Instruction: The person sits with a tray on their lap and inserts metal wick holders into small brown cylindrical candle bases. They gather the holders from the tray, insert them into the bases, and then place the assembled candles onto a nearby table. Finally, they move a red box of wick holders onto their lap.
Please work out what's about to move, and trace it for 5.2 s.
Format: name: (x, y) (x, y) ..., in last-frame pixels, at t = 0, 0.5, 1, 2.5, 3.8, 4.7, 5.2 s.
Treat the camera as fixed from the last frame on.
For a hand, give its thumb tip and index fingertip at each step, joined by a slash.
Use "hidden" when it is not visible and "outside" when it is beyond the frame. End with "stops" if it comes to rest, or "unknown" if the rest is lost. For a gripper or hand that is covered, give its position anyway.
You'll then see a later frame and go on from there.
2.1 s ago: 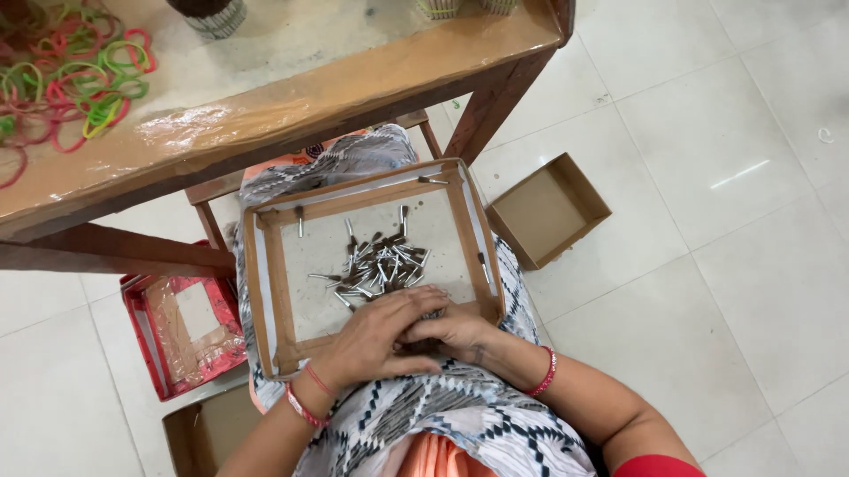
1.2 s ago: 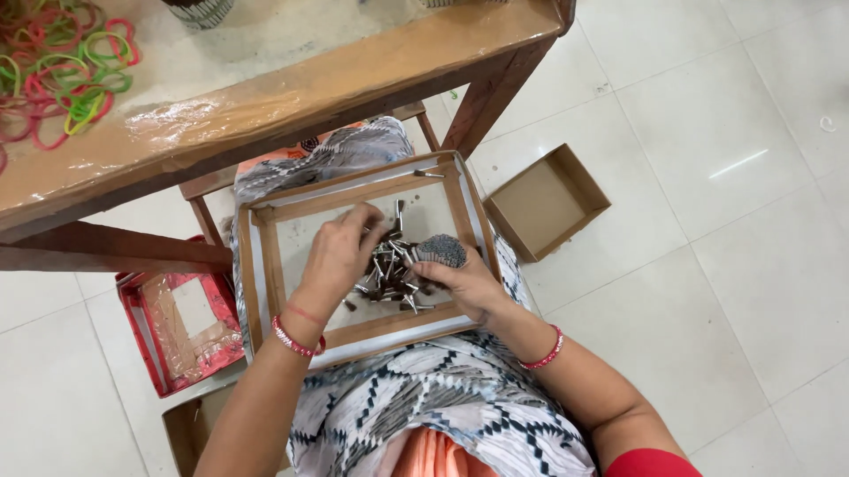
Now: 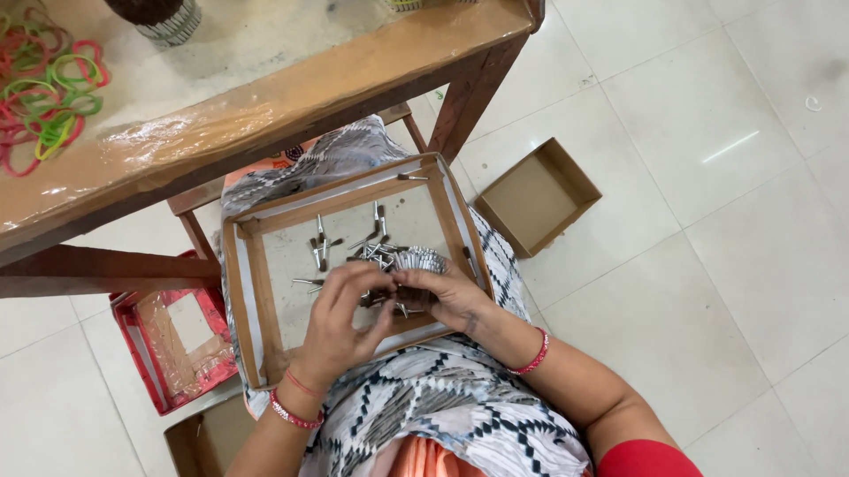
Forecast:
bundle of metal-stemmed brown pieces: (418, 272) (440, 256) (439, 244) (448, 243) (429, 260) (419, 289) (406, 292)
left hand: (394, 305)/(387, 272) (365, 232)/(378, 219) (400, 249)/(401, 230) (413, 249)/(408, 226) (402, 277)/(407, 259) (423, 321)/(432, 267) (351, 253)/(342, 235)
right hand: (405, 275)/(397, 267) (425, 261)/(420, 253) (425, 246)/(422, 236) (432, 243)/(432, 228) (420, 256)/(410, 256) (396, 300)/(386, 269) (390, 309)/(388, 300)

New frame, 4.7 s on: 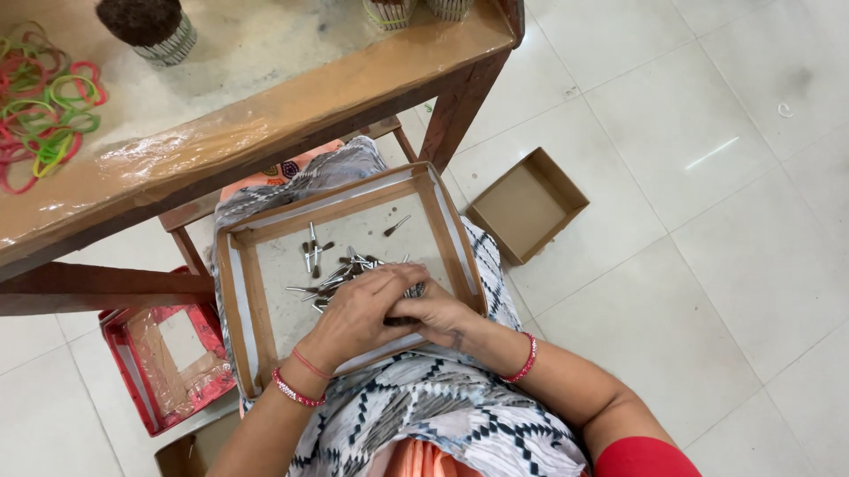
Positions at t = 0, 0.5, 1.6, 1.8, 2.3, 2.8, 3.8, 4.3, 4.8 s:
bundle of metal-stemmed brown pieces: (411, 297) (399, 300) (404, 279) (399, 277) (406, 278) (415, 272) (431, 255) (408, 301) (399, 322)
left hand: (416, 327)/(424, 274) (344, 262)/(335, 245) (308, 273)/(300, 254) (353, 289)/(352, 265) (320, 256)/(315, 240) (316, 252)/(316, 234) (403, 281)/(407, 245) (411, 333)/(420, 275) (380, 316)/(381, 284)
right hand: (389, 308)/(379, 278) (384, 317)/(381, 309) (391, 284)/(386, 279) (385, 283)/(381, 275) (390, 280)/(391, 268) (402, 274)/(406, 257) (415, 257)/(414, 245) (389, 313)/(379, 282) (387, 346)/(380, 317)

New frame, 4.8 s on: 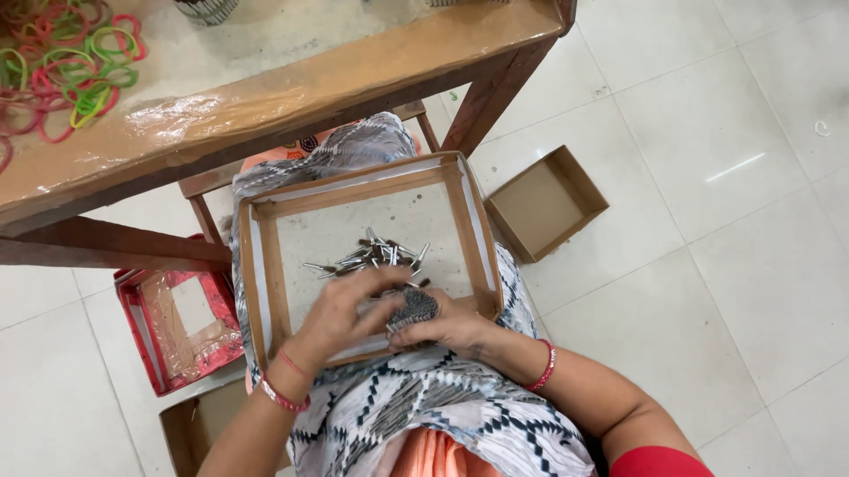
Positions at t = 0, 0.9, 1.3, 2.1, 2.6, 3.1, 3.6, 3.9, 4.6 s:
bundle of metal-stemmed brown pieces: (413, 310) (439, 266) (412, 287) (417, 277) (408, 286) (411, 315) (423, 279) (412, 281) (423, 271)
left hand: (397, 303)/(401, 270) (364, 275)/(368, 251) (384, 298)/(386, 282) (366, 267)/(364, 254) (412, 322)/(401, 261) (421, 342)/(435, 296) (327, 280)/(330, 262) (384, 308)/(384, 293) (364, 282)/(365, 261)
right hand: (400, 333)/(393, 304) (424, 268)/(422, 262) (403, 281)/(392, 283) (402, 284)/(396, 269) (395, 299)/(388, 278) (400, 324)/(386, 297) (412, 282)/(408, 277) (403, 283)/(395, 280) (413, 275)/(410, 268)

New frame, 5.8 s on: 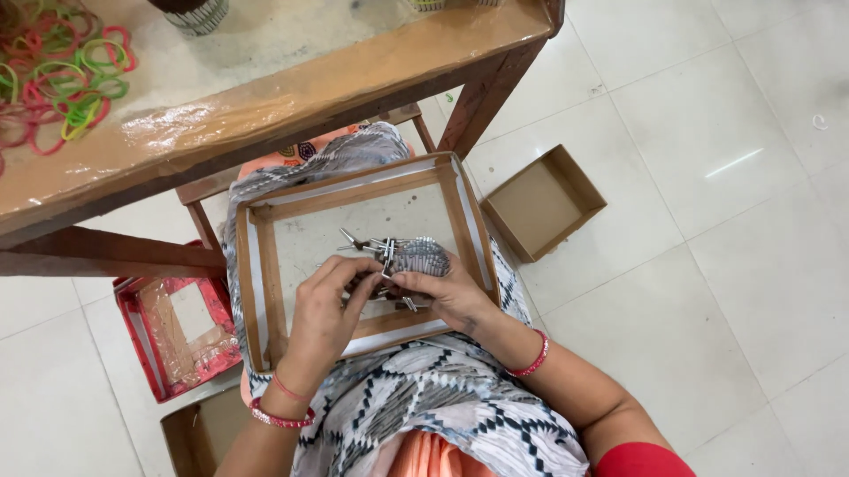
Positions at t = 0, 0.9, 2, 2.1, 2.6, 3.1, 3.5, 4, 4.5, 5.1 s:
bundle of metal-stemmed brown pieces: (421, 265) (427, 279) (425, 266) (428, 262) (436, 264) (423, 266) (423, 286) (442, 257) (436, 257) (437, 264)
left hand: (376, 277)/(376, 263) (381, 283)/(378, 255) (397, 286)/(404, 269) (387, 285)/(390, 271) (372, 280)/(367, 274) (413, 301)/(388, 235) (431, 318)/(432, 247) (341, 244)/(350, 223) (393, 275)/(391, 261) (393, 276)/(386, 267)
right hand: (404, 276)/(400, 257) (413, 297)/(407, 281) (419, 262)/(409, 265) (421, 263)/(411, 260) (419, 270)/(416, 258) (408, 278)/(405, 253) (403, 302)/(391, 272) (429, 267)/(424, 261) (427, 258)/(420, 256) (421, 269)/(420, 254)

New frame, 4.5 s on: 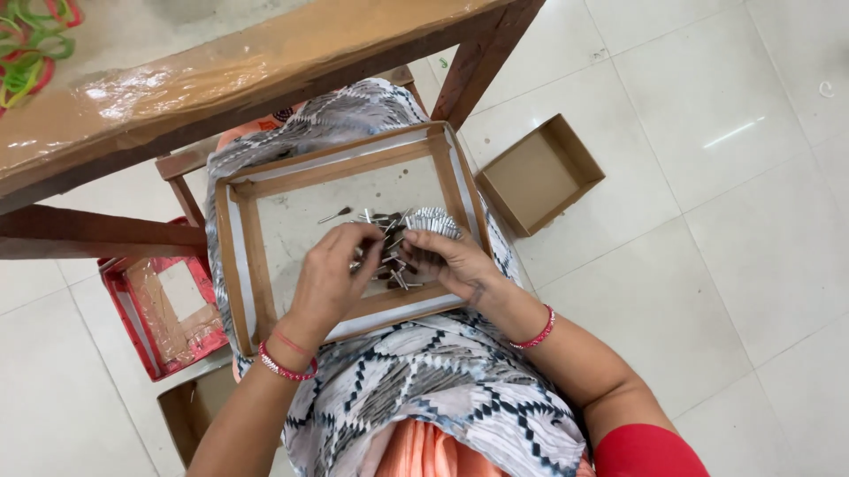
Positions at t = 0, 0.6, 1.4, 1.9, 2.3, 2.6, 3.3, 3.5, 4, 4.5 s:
bundle of metal-stemmed brown pieces: (428, 233) (429, 241) (420, 248) (419, 267) (428, 248) (425, 236) (448, 225) (427, 240) (437, 228) (427, 224)
left hand: (382, 254)/(380, 238) (383, 254)/(375, 245) (411, 293)/(395, 257) (426, 301)/(434, 242) (269, 214)/(275, 202) (322, 236)/(322, 217) (378, 241)/(375, 221) (366, 231)/(359, 215) (355, 240)/(354, 226) (382, 238)/(385, 214)
right hand: (418, 235)/(412, 232) (412, 246)/(411, 230) (408, 257)/(398, 245) (399, 281)/(386, 235) (416, 259)/(410, 247) (410, 241)/(410, 228) (432, 230)/(431, 220) (416, 246)/(412, 235) (424, 237)/(418, 227) (412, 230)/(413, 214)

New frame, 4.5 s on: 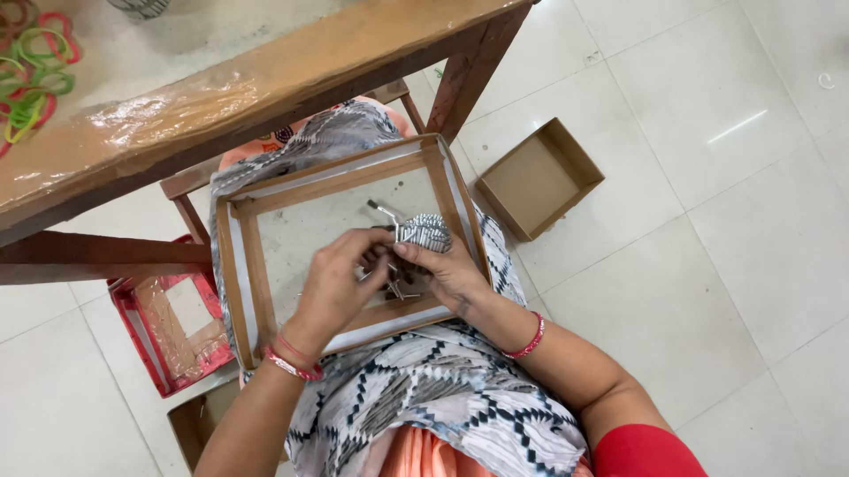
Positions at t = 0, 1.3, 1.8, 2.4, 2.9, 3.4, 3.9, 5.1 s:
bundle of metal-stemmed brown pieces: (422, 241) (424, 239) (417, 245) (413, 252) (412, 267) (417, 302) (451, 237) (453, 221)
left hand: (378, 257)/(379, 233) (397, 277)/(386, 256) (381, 256)/(380, 247) (414, 303)/(398, 221) (420, 301)/(423, 231) (423, 326)/(435, 273) (355, 220)/(357, 205) (392, 231)/(396, 207)
right hand: (407, 248)/(408, 232) (410, 242)/(402, 238) (402, 258)/(399, 236) (398, 265)/(390, 240) (393, 286)/(381, 259) (398, 313)/(381, 278) (434, 250)/(432, 234) (432, 225)/(436, 214)

